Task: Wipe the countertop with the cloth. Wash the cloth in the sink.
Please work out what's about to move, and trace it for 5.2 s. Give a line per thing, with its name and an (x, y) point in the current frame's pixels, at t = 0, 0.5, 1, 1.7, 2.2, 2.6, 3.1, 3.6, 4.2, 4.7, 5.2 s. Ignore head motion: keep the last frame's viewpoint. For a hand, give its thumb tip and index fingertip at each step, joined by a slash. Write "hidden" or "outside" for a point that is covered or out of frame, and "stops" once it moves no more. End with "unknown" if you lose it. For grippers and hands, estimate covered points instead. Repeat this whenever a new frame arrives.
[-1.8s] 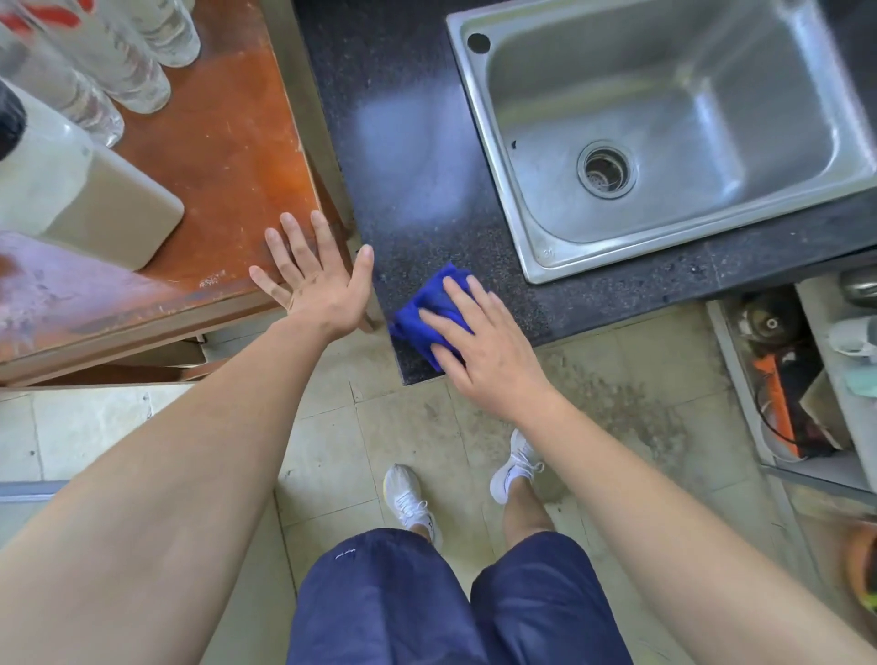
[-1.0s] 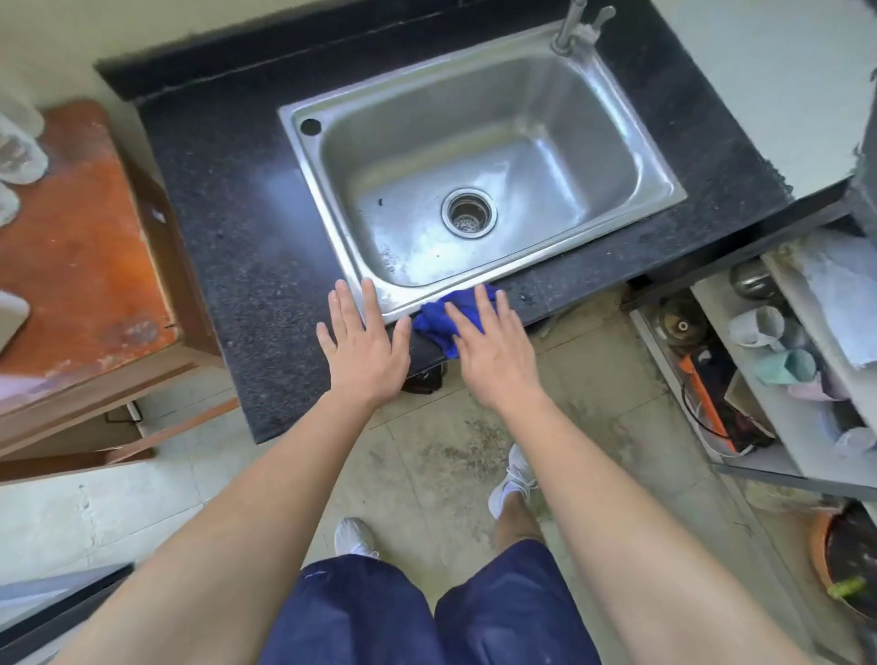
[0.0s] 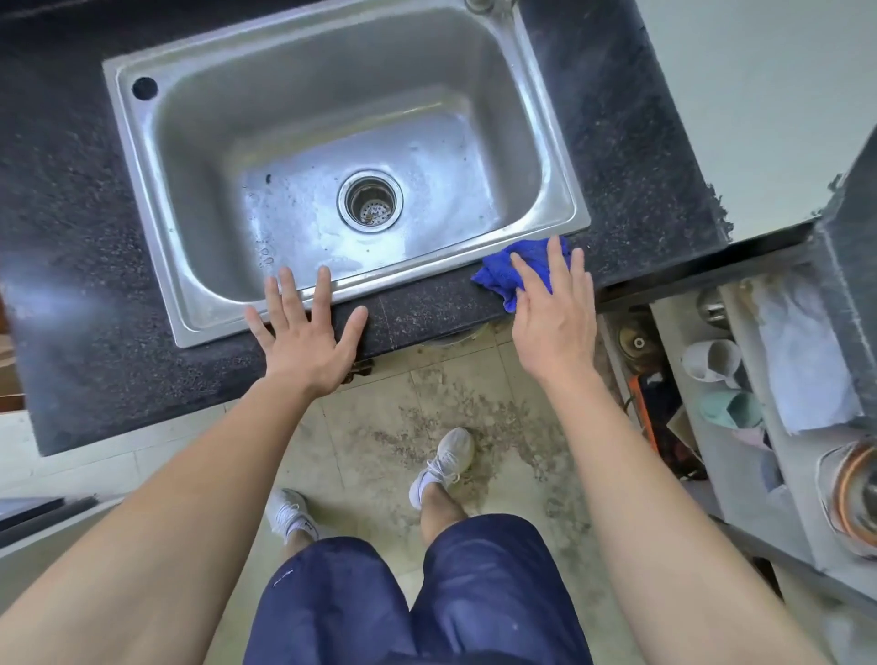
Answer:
blue cloth: (518, 269) (579, 256) (632, 155) (613, 110) (661, 215) (533, 273) (525, 268) (271, 351) (413, 152) (407, 119) (404, 207)
left hand: (362, 311)/(324, 270) (366, 305)/(329, 268) (525, 277)/(499, 226) (525, 275)/(497, 227) (523, 275)/(497, 227) (444, 290)/(422, 240) (268, 360)/(250, 318) (193, 352)/(217, 328) (272, 206)/(252, 162) (345, 226)/(309, 185) (355, 247)/(329, 216)
right hand: (524, 293)/(522, 260) (580, 278)/(585, 247) (638, 176)/(640, 144) (609, 126)/(618, 91) (642, 242)/(649, 209) (513, 303)/(524, 268) (495, 295)/(522, 261) (280, 380)/(278, 335) (390, 162)/(443, 131) (396, 90)/(400, 93) (421, 206)/(423, 196)

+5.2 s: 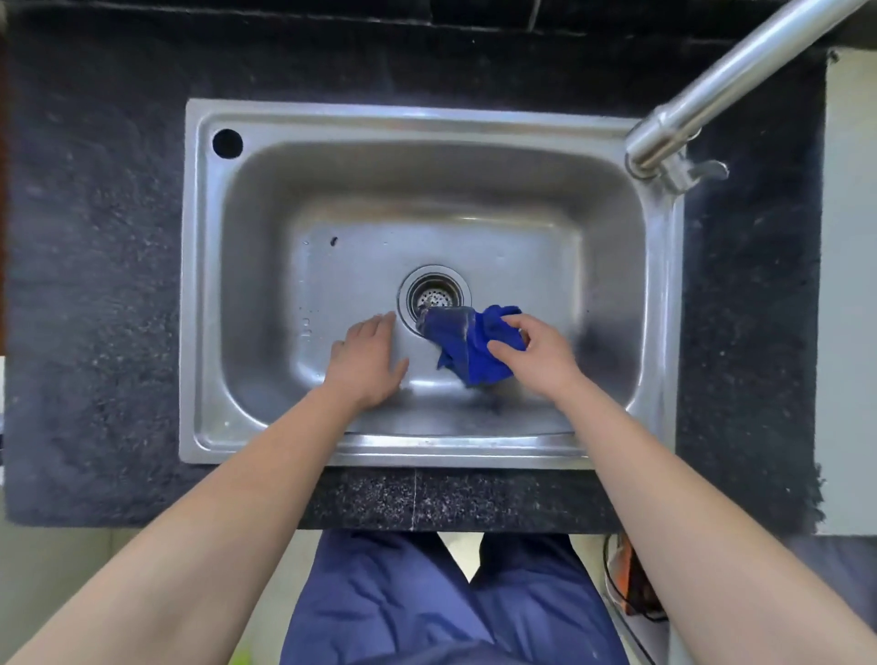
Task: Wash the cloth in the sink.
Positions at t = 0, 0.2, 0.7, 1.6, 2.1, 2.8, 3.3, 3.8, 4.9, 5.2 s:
blue cloth: (473, 341) (475, 344) (489, 330) (457, 262) (461, 229) (454, 318) stops
metal faucet handle: (702, 173) (702, 173) (702, 173) (702, 173) (702, 173) (702, 173) (699, 174) (690, 175) (679, 182) (679, 182)
left hand: (404, 357)/(387, 308) (445, 340)/(443, 265) (460, 353)/(445, 333) (399, 314)/(402, 297) (385, 217)/(386, 206) (447, 270)/(423, 215) (559, 212)/(532, 119) (477, 278)/(443, 208) (442, 345)/(415, 300) (425, 349)/(406, 309)
right hand: (491, 347)/(496, 327) (498, 364)/(487, 339) (513, 337)/(523, 332) (508, 308)/(511, 298) (569, 222)/(566, 209) (673, 242)/(682, 221) (727, 152)/(693, 167) (713, 161)/(691, 192) (611, 291)/(625, 217) (512, 338)/(500, 288)

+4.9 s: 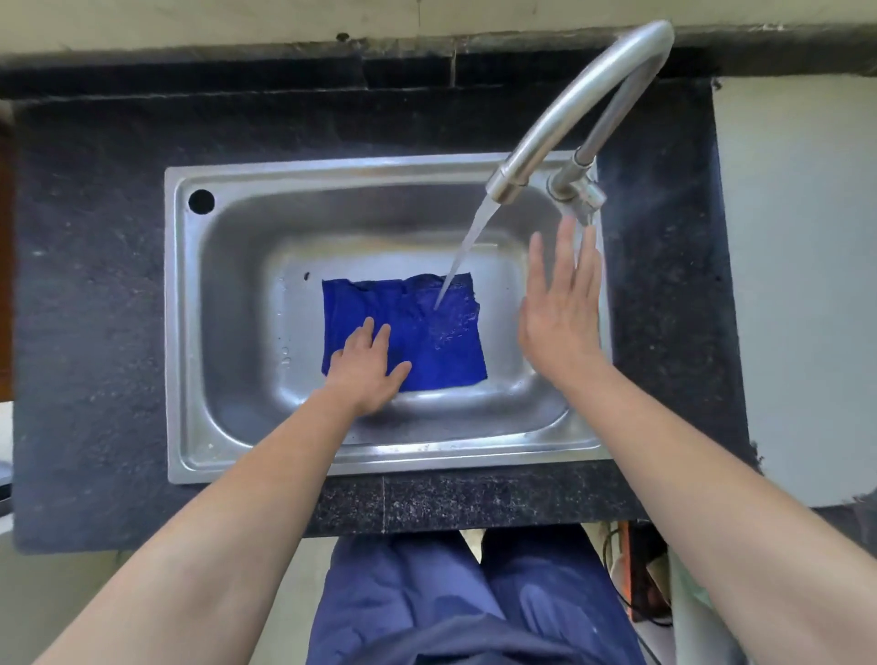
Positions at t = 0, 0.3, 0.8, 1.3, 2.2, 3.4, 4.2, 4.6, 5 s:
blue cloth: (407, 330) (407, 330) (412, 333) (412, 335) (414, 341) (423, 324) (419, 310) (424, 324) (422, 331)
left hand: (405, 361)/(381, 323) (394, 367)/(375, 331) (373, 323)/(371, 299) (373, 328)/(368, 312) (393, 357)/(382, 361) (402, 357)/(391, 308) (384, 325)/(375, 303) (386, 316)/(397, 326) (388, 328)/(391, 321)
right hand: (546, 300)/(547, 235) (473, 350)/(458, 305) (463, 321)/(466, 303) (469, 314)/(468, 307) (470, 345)/(463, 330) (455, 357)/(457, 307) (463, 312)/(474, 282) (481, 303)/(469, 316) (475, 305)/(476, 295)

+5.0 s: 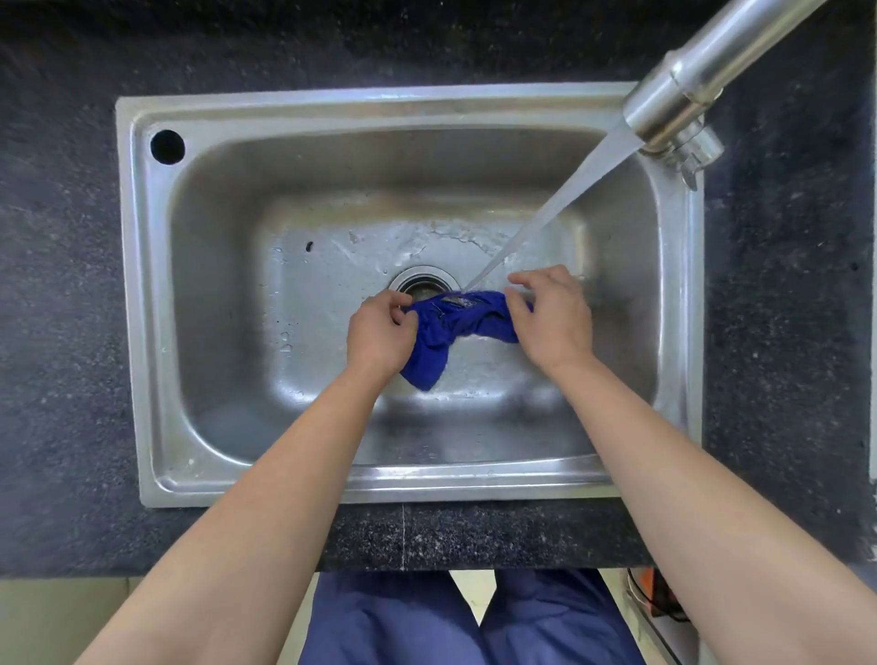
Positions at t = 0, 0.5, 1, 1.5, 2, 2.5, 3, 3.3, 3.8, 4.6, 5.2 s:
blue cloth: (452, 322) (453, 334) (467, 274) (467, 279) (473, 287) (476, 287) (473, 284) (473, 292) (468, 283) (468, 285) (455, 301)
left hand: (407, 314)/(411, 304) (438, 322)/(437, 323) (412, 297)/(410, 298) (419, 319)/(417, 319) (444, 296)/(442, 289) (438, 271)/(440, 273) (440, 272)/(444, 274) (372, 268)/(380, 267) (423, 279)/(430, 277) (416, 324)/(413, 268) (423, 299)/(430, 298)
right hand: (515, 288)/(516, 274) (482, 326)/(483, 331) (542, 311)/(551, 301) (454, 315)/(456, 315) (504, 294)/(494, 293) (469, 272)/(471, 282) (467, 278)/(476, 292) (532, 284)/(529, 298) (462, 289)/(458, 298) (485, 338)/(491, 275) (501, 303)/(505, 257)

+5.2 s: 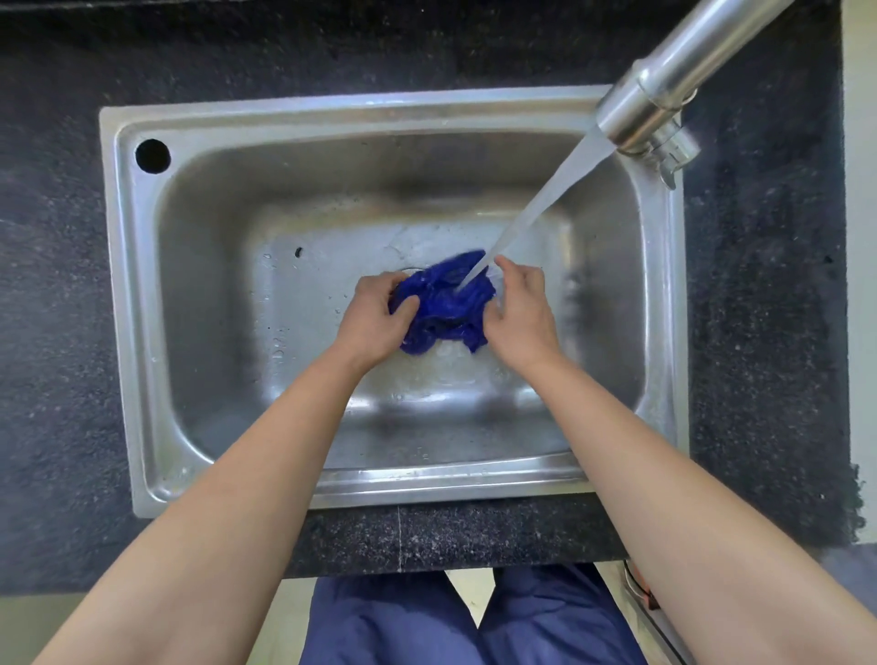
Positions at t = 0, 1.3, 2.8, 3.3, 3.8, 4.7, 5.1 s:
blue cloth: (445, 303) (457, 318) (461, 324) (446, 322) (435, 316) (447, 286) (430, 307)
left hand: (413, 301)/(420, 301) (438, 317)/(443, 320) (463, 353)/(443, 285) (433, 328)/(419, 330) (404, 353)/(400, 308) (425, 292)/(431, 283) (427, 275)/(425, 281)
right hand: (490, 303)/(493, 258) (476, 296)/(480, 306) (504, 360)/(483, 292) (464, 319)/(460, 318) (444, 358)/(442, 295) (474, 318)/(474, 264) (425, 300)/(434, 328)

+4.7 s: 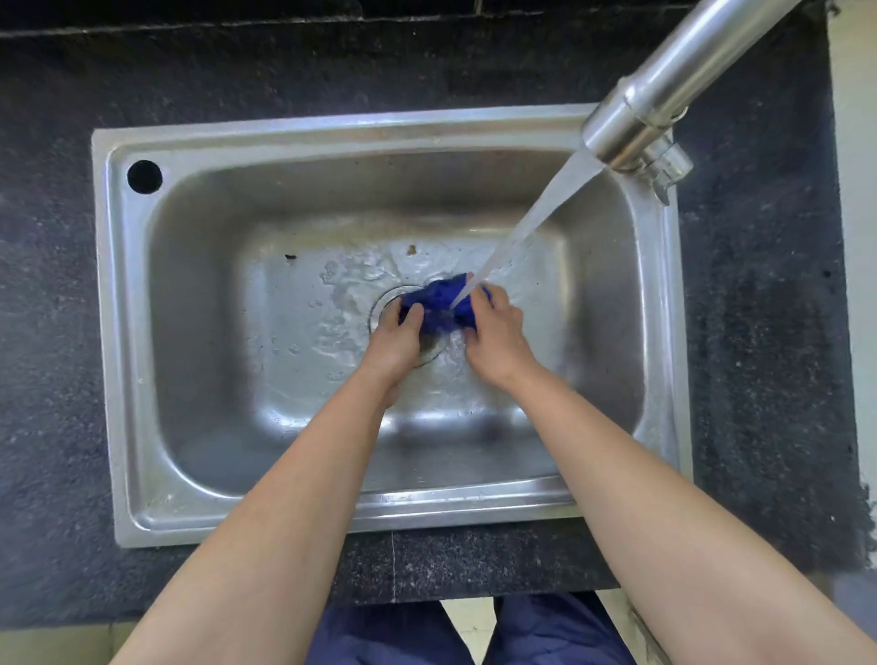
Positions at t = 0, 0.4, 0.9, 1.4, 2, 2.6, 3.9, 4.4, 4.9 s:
blue cloth: (443, 303) (425, 325) (459, 305) (428, 319) (430, 308) (458, 312) (450, 321) (430, 338) (444, 317)
left hand: (420, 309)/(426, 300) (422, 292)/(420, 298) (412, 277)/(414, 304) (407, 289)/(421, 293) (421, 331)/(424, 305) (394, 317)/(382, 330) (420, 290)/(429, 302) (420, 331)/(405, 317) (401, 350)/(391, 310)
right hand: (470, 335)/(469, 280) (419, 317)/(429, 346) (492, 289)/(512, 273) (425, 296)/(422, 315) (445, 341)/(453, 293) (521, 280)/(549, 262) (484, 275)/(483, 289) (448, 345)/(441, 332) (490, 331)/(492, 273)

